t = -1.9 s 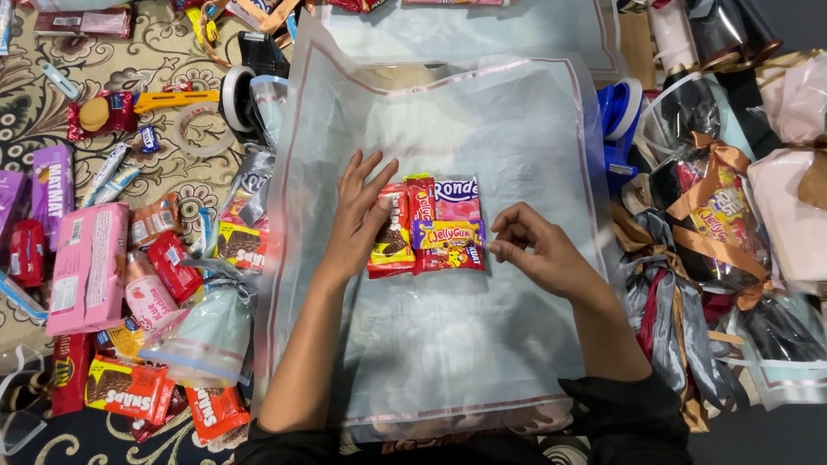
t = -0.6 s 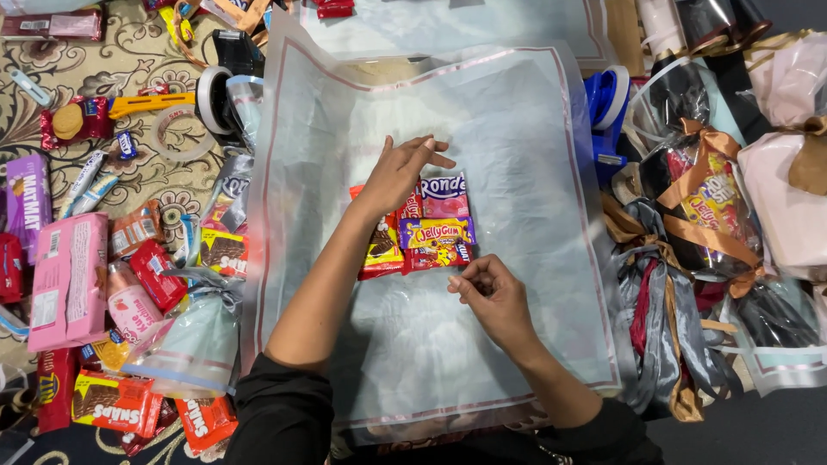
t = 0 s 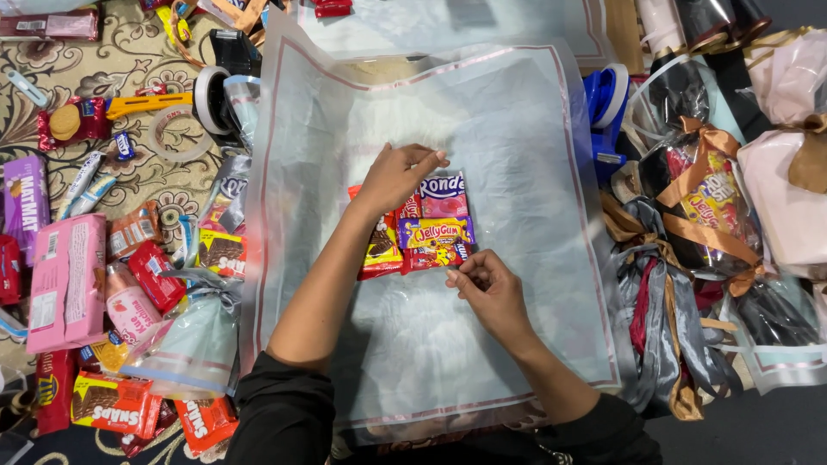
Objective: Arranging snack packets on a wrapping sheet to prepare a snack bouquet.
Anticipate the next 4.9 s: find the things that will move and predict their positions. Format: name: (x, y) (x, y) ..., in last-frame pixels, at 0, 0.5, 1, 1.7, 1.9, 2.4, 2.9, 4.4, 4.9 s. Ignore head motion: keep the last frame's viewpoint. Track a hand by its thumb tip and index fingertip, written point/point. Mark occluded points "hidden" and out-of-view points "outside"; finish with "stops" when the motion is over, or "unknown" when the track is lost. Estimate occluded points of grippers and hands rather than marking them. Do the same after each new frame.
left hand: (447, 149)/(447, 166) (443, 184)/(443, 170) (444, 186)/(443, 170) (444, 185)/(442, 172) (442, 174)/(441, 176) (430, 171)/(433, 170) (434, 174)/(440, 165) (336, 180)/(333, 153) (371, 195)/(359, 163)
right hand: (448, 274)/(460, 272) (451, 269)/(459, 268) (449, 271)/(464, 269) (432, 225)/(434, 218) (430, 224)/(434, 218) (429, 224)/(432, 219) (428, 224)/(434, 219) (460, 206)/(455, 196) (438, 220)/(425, 209)

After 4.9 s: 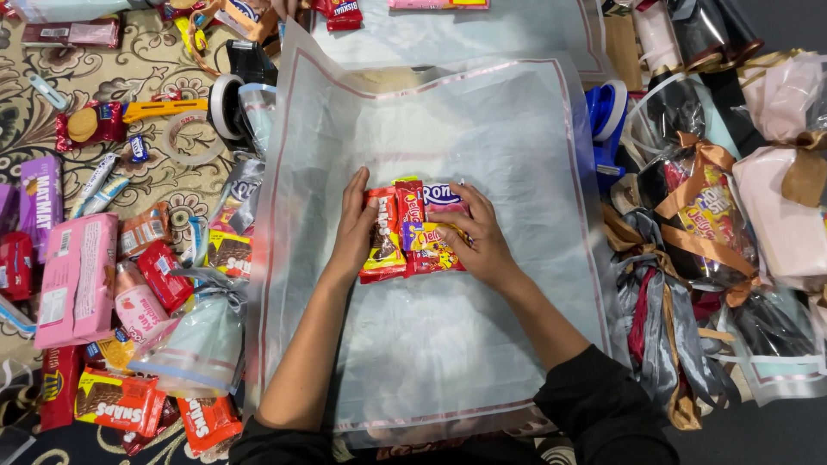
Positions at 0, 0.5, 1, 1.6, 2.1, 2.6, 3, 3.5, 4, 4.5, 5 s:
strip of clear tape: hidden hidden hidden hidden hidden hidden (606, 150) (614, 159) (613, 181) (593, 223) (592, 242)
left hand: (377, 201)/(366, 170) (410, 208)/(389, 178) (410, 208)/(389, 180) (392, 193)/(380, 171) (393, 195)/(382, 164) (376, 190)/(374, 163) (375, 193)/(379, 170) (502, 239)/(515, 224) (581, 195)/(594, 187) (591, 176)/(593, 182) (606, 181)/(592, 193)
right hand: (442, 227)/(430, 216) (440, 231)/(430, 219) (442, 228)/(437, 203) (501, 194)/(499, 184) (631, 160)/(629, 160) (613, 163)/(613, 163) (608, 160)/(608, 166) (619, 174)/(613, 188) (621, 201)/(616, 215) (599, 255)/(594, 269) (597, 286)/(591, 298)

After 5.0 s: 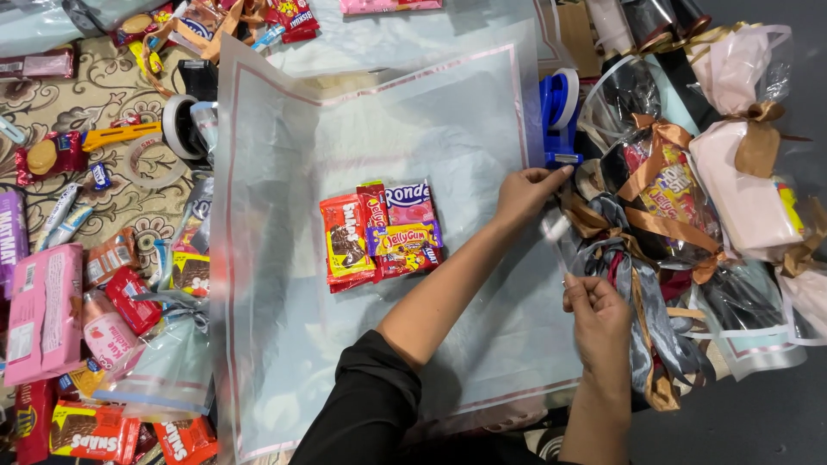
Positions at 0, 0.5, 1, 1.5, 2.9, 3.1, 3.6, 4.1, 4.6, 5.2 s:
strip of clear tape: (563, 232) (558, 228) (568, 228) (485, 223) (370, 229) (381, 231) stops
left hand: (571, 170)/(561, 182) (561, 174)/(558, 179) (582, 171)/(584, 176) (458, 171)/(473, 161) (319, 179)/(339, 173) (361, 168)/(372, 171) (368, 183)/(376, 186) stops
right hand: (571, 276)/(567, 289) (562, 271)/(558, 281) (556, 279)/(553, 288) (503, 285)/(500, 289) (402, 286)/(403, 286) (400, 290)/(399, 294) stops

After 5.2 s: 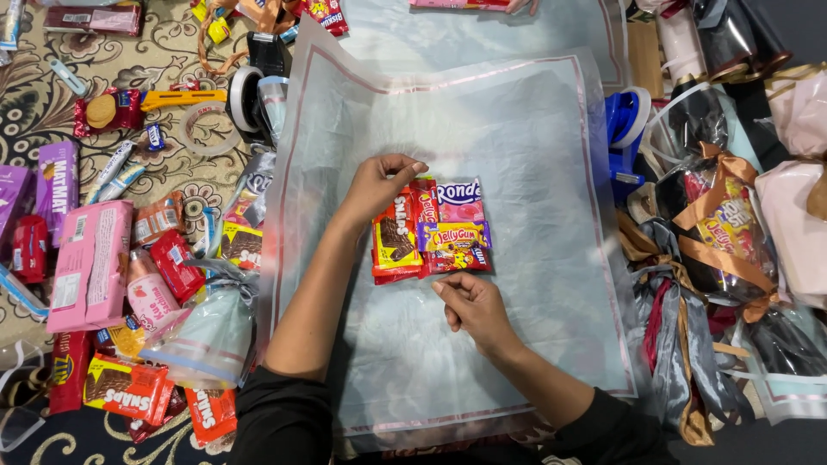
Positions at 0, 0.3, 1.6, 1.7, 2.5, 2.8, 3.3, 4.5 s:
left hand: (424, 171)/(428, 176) (422, 168)/(427, 176) (357, 256)/(360, 224) (358, 259)/(361, 225) (362, 230)/(364, 196) (407, 171)/(406, 154) (421, 175)/(424, 171) (420, 180)/(423, 177)
right hand: (436, 286)/(433, 286) (438, 285)/(434, 286) (472, 224)/(487, 240) (470, 226)/(487, 241) (472, 239)/(485, 250) (453, 268)/(457, 275) (438, 278)/(437, 283) (428, 276)/(429, 278)

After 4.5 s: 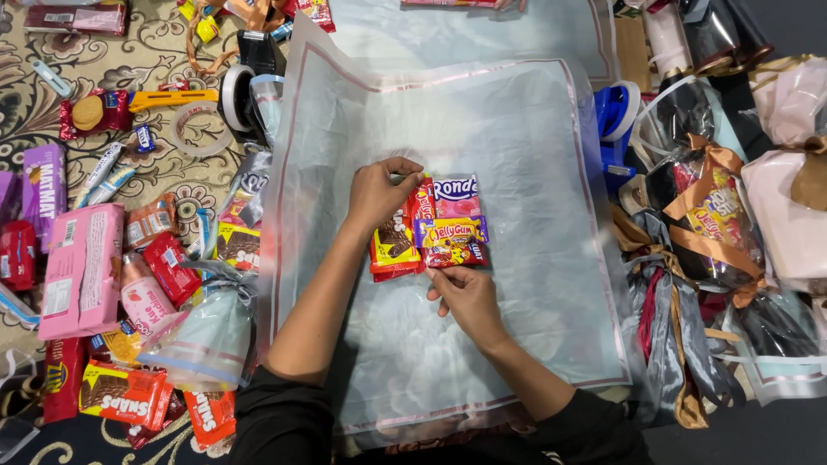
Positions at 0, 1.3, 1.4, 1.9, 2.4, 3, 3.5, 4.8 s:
left hand: (418, 177)/(421, 173) (421, 184)/(417, 180) (421, 186)/(418, 180) (422, 189)/(413, 176) (425, 189)/(409, 184) (424, 193)/(417, 180) (428, 188)/(416, 185) (417, 205)/(411, 173)
right hand: (428, 271)/(429, 274) (422, 269)/(420, 250) (422, 269)/(420, 249) (422, 269)/(421, 251) (422, 269)/(421, 251) (422, 267)/(422, 250) (422, 268)/(422, 250) (468, 230)/(476, 196)

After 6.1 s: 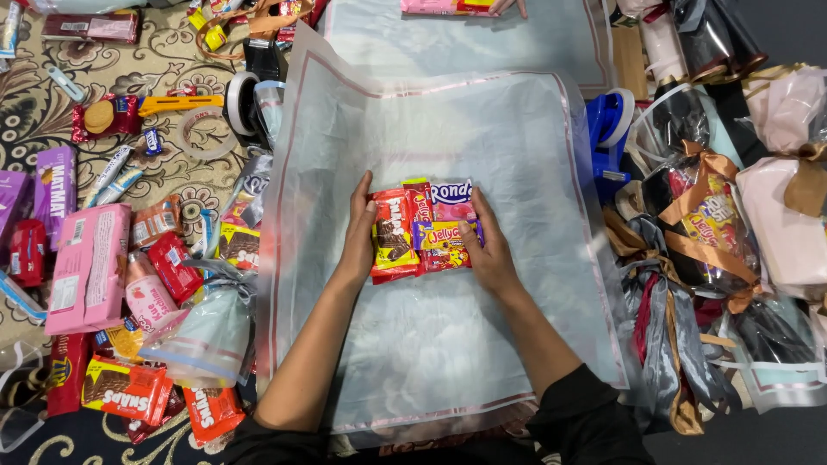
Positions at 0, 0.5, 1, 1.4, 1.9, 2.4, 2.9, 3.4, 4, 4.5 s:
left hand: (375, 206)/(370, 174) (385, 217)/(378, 180) (378, 214)/(385, 181) (369, 208)/(383, 179) (386, 215)/(385, 184) (399, 218)/(384, 180) (349, 207)/(361, 174) (357, 206)/(364, 174) (342, 206)/(368, 174) (378, 219)/(402, 187)
right hand: (458, 227)/(469, 192) (448, 236)/(464, 197) (427, 262)/(417, 236) (422, 265)/(410, 242) (423, 266)/(410, 242) (420, 268)/(409, 239) (461, 238)/(460, 209) (489, 224)/(478, 194) (504, 212)/(509, 193) (645, 178)/(640, 179)

